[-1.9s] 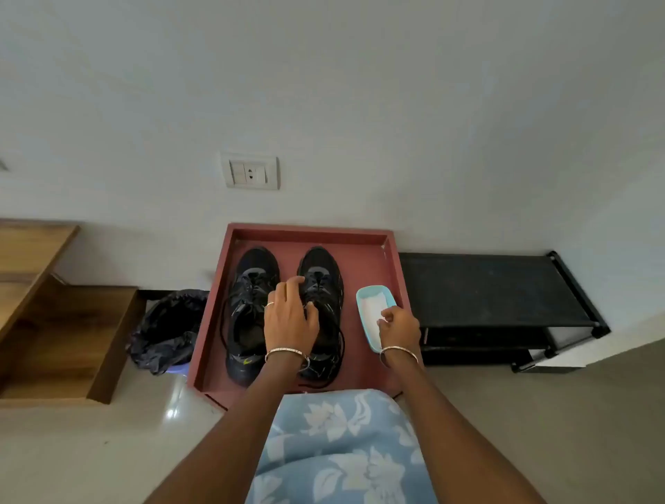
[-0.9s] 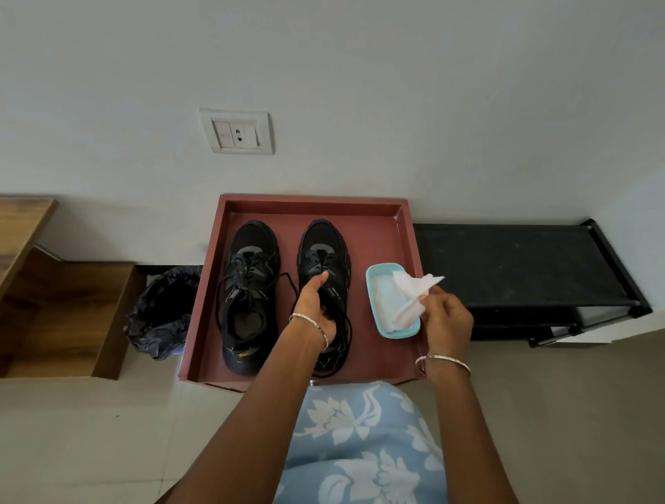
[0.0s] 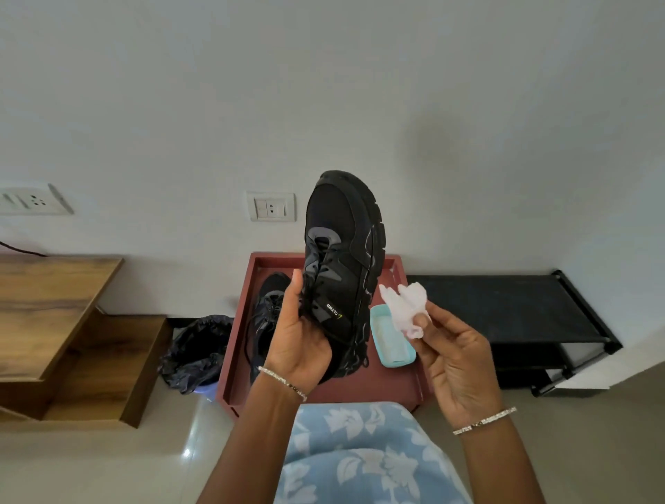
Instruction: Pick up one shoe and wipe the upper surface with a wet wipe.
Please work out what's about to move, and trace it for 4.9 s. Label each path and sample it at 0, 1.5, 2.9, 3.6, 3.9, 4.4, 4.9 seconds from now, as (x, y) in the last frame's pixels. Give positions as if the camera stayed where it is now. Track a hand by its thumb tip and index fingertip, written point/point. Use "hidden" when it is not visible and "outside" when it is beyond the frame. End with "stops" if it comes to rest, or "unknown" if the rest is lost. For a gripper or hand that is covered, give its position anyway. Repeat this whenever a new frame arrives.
black sneaker: (341, 272) (207, 409) (243, 417) (256, 436) (255, 434) (263, 426) (261, 437)
white wet wipe: (405, 307) (283, 443) (249, 500) outside (225, 495) (259, 461) (256, 453)
left hand: (301, 274)/(337, 273) (150, 424)/(249, 384) (173, 432)/(272, 431) (196, 445)/(291, 440) (189, 446)/(278, 431) (215, 452)/(292, 451) (213, 445)/(279, 476)
right hand: (416, 323)/(420, 301) (298, 462)/(299, 442) outside outside outside/(235, 493) (255, 491)/(255, 464) (266, 463)/(258, 440)

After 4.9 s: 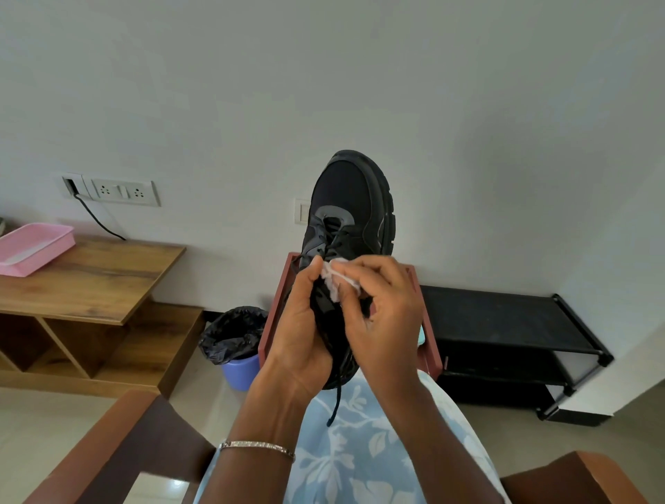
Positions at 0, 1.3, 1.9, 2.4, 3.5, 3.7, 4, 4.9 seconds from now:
black sneaker: (348, 251) (333, 267) (341, 264) (347, 280) (341, 272) (341, 262) (347, 265) (346, 272)
white wet wipe: (337, 279) (340, 315) (337, 285) (352, 260) (356, 259) (341, 293) (391, 240) (379, 270)
left hand: (320, 262)/(356, 270) (318, 265)/(361, 276) (319, 266)/(367, 273) (326, 272)/(370, 273) (325, 267)/(357, 267) (320, 264)/(358, 267) (324, 262)/(353, 264) (323, 265)/(349, 267)
right hand: (344, 278)/(342, 262) (344, 303)/(340, 289) (343, 280)/(342, 267) (362, 256)/(360, 243) (368, 266)/(361, 254) (360, 287)/(353, 274) (401, 243)/(399, 230) (387, 259)/(383, 248)

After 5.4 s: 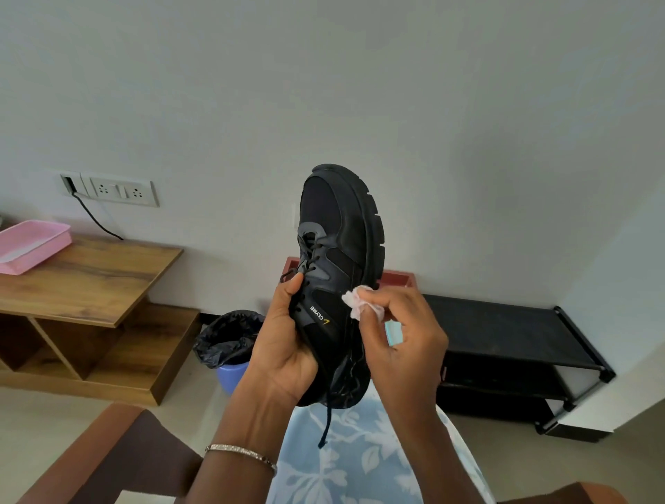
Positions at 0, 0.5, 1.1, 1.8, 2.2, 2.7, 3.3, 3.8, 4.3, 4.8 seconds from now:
black sneaker: (335, 279) (331, 272) (317, 280) (320, 276) (333, 277) (326, 274) (303, 262) (302, 265) (339, 254) (343, 270)
white wet wipe: (361, 302) (342, 304) (345, 325) (372, 352) (372, 305) (365, 296) (335, 295) (328, 297) (307, 299) (339, 294)
left hand: (309, 273)/(346, 277) (302, 266)/(344, 270) (291, 273)/(331, 270) (297, 272)/(333, 266) (308, 274)/(335, 265) (300, 265)/(337, 260) (276, 257)/(314, 258) (272, 263)/(316, 263) (300, 275)/(337, 273) (304, 276)/(358, 273)
right hand: (368, 301)/(366, 293) (349, 308)/(347, 297) (352, 328)/(345, 315) (372, 346)/(368, 336) (375, 311)/(375, 299) (366, 300)/(365, 289) (338, 303)/(339, 296) (333, 296)/(335, 284) (313, 296)/(306, 287) (347, 294)/(340, 281)

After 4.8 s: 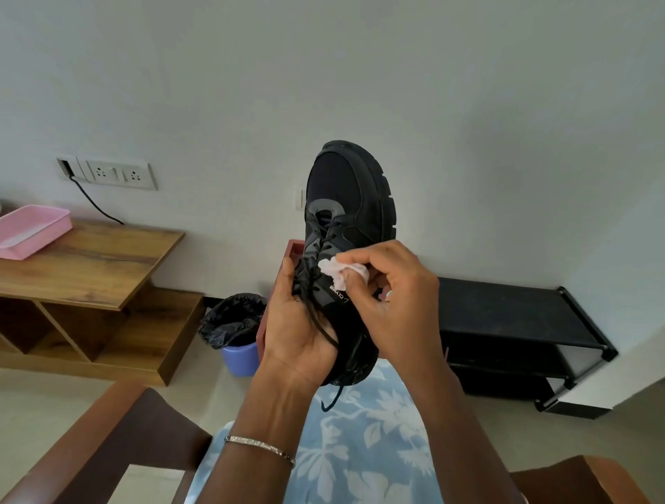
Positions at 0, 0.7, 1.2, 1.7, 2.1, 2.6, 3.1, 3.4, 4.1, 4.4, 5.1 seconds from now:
black sneaker: (345, 247) (335, 270) (311, 257) (294, 259) (302, 261) (300, 261) (294, 262) (298, 261) (287, 249) (293, 249) (329, 238)
white wet wipe: (341, 271) (348, 261) (330, 282) (344, 285) (353, 319) (367, 302) (368, 328) (357, 301) (351, 314) (344, 315) (314, 305)
left hand: (305, 253)/(360, 250) (309, 252)/(352, 250) (286, 253)/(331, 250) (270, 252)/(306, 244) (274, 254)/(311, 244) (276, 251)/(307, 240) (267, 251)/(295, 242) (272, 252)/(302, 240) (262, 251)/(292, 235) (264, 252)/(301, 237) (294, 245)/(341, 243)
right hand: (349, 272)/(342, 259) (354, 273)/(354, 258) (340, 286)/(335, 273) (351, 289)/(342, 281) (347, 309)/(345, 304) (367, 300)/(363, 294) (376, 336)/(363, 332) (358, 296)/(351, 290) (358, 320)/(348, 315) (349, 311)/(336, 306) (318, 303)/(310, 290)

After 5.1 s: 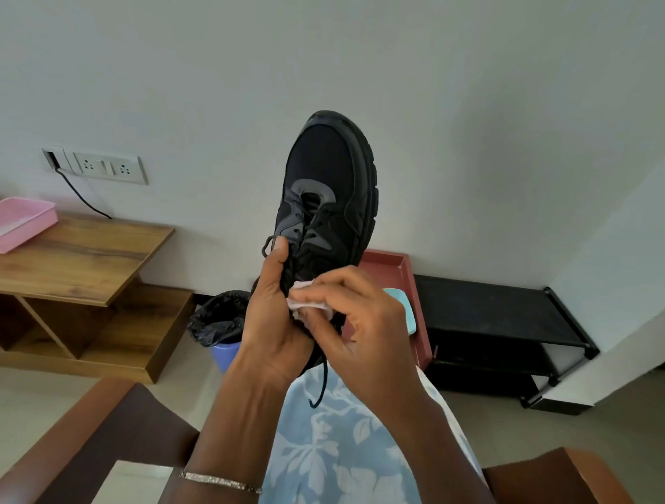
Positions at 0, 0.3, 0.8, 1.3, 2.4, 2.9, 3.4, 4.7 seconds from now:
black sneaker: (322, 234) (330, 249) (335, 253) (331, 256) (340, 262) (337, 273) (330, 271) (332, 280)
white wet wipe: (306, 300) (353, 243) (367, 243) (370, 239) (400, 233) (378, 237) (352, 288) (372, 275)
left hand: (287, 241)/(334, 239) (307, 248)/(343, 247) (316, 247)/(347, 254) (316, 248)/(339, 254) (324, 254)/(345, 262) (309, 257)/(341, 264) (305, 258)/(337, 266) (309, 263)/(339, 272)
right hand: (311, 299)/(303, 286) (360, 239)/(356, 227) (373, 246)/(364, 233) (385, 239)/(376, 225) (408, 240)/(398, 230) (394, 240)/(377, 229) (375, 285)/(366, 276) (385, 273)/(378, 263)

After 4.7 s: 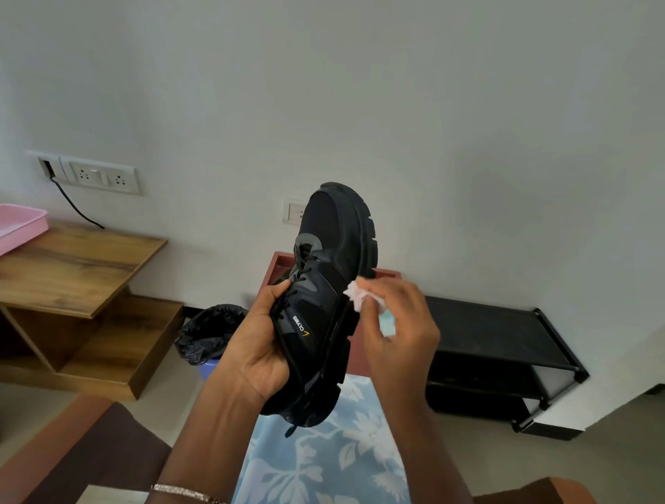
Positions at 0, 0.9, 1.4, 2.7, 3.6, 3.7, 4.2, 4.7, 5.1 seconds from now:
black sneaker: (320, 299) (332, 299) (327, 303) (317, 302) (306, 297) (307, 298) (295, 303) (296, 308) (297, 310)
white wet wipe: (359, 295) (407, 231) (414, 235) (386, 264) (400, 256) (375, 263) (351, 273) (357, 284) (357, 299)
left hand: (297, 281)/(328, 291) (311, 288)/(332, 298) (313, 291)/(329, 306) (325, 287)/(334, 301) (331, 298)/(331, 298) (332, 299)/(332, 299) (326, 301)/(323, 294) (326, 302)/(324, 293) (326, 299)/(321, 299)
right hand: (373, 293)/(366, 283) (419, 240)/(411, 226) (424, 237)/(419, 225) (393, 273)/(387, 260) (417, 266)/(409, 246) (391, 277)/(380, 257) (367, 280)/(353, 264) (367, 297)/(359, 280) (366, 300)/(358, 285)

